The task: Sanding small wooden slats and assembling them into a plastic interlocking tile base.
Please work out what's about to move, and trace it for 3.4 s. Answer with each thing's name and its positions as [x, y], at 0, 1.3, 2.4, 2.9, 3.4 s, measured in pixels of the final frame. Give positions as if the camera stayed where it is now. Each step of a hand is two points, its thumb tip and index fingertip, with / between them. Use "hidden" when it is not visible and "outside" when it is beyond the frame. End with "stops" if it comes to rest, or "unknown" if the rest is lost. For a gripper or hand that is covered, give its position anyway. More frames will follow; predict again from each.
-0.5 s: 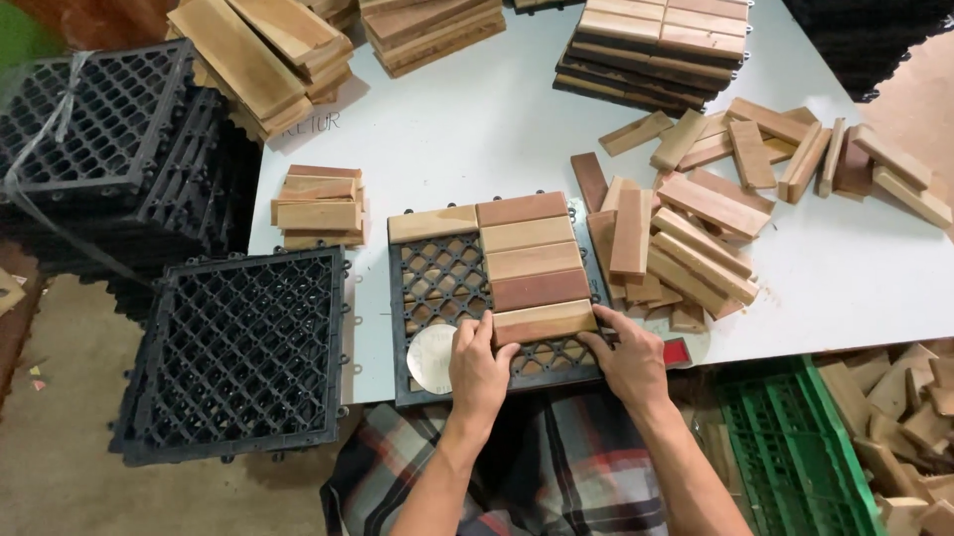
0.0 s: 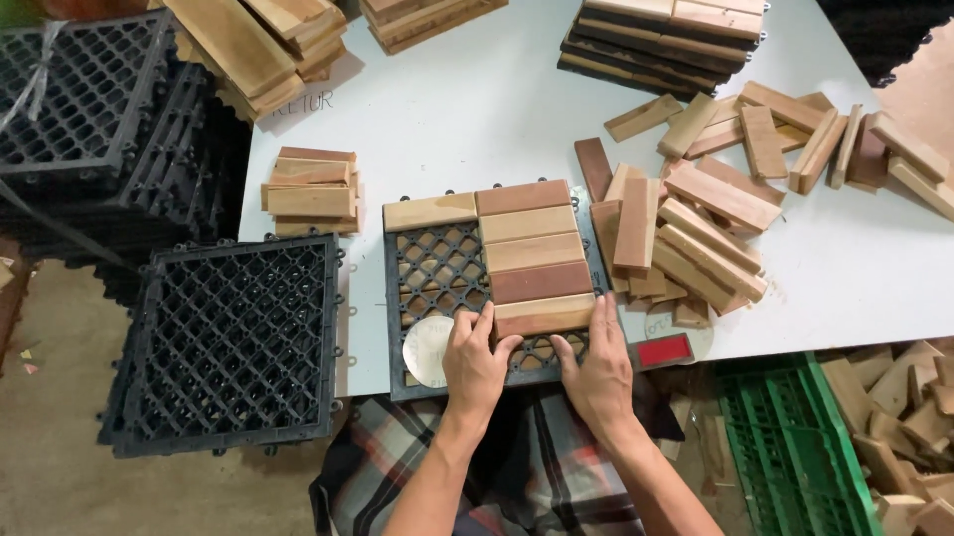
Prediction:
light wooden slat: [544, 314] [472, 325] [419, 329] [417, 321] hidden
round white sandpaper disc: [429, 350] hidden hidden [443, 326] [454, 320]
left hand: [518, 335]/[487, 303] [483, 333]/[470, 277] [433, 342]/[432, 319] [419, 332]/[421, 310] [476, 354]/[471, 358]
right hand: [555, 339]/[599, 296] [494, 322]/[499, 288] [426, 375]/[435, 367] [446, 346]/[445, 331] [480, 343]/[460, 320]

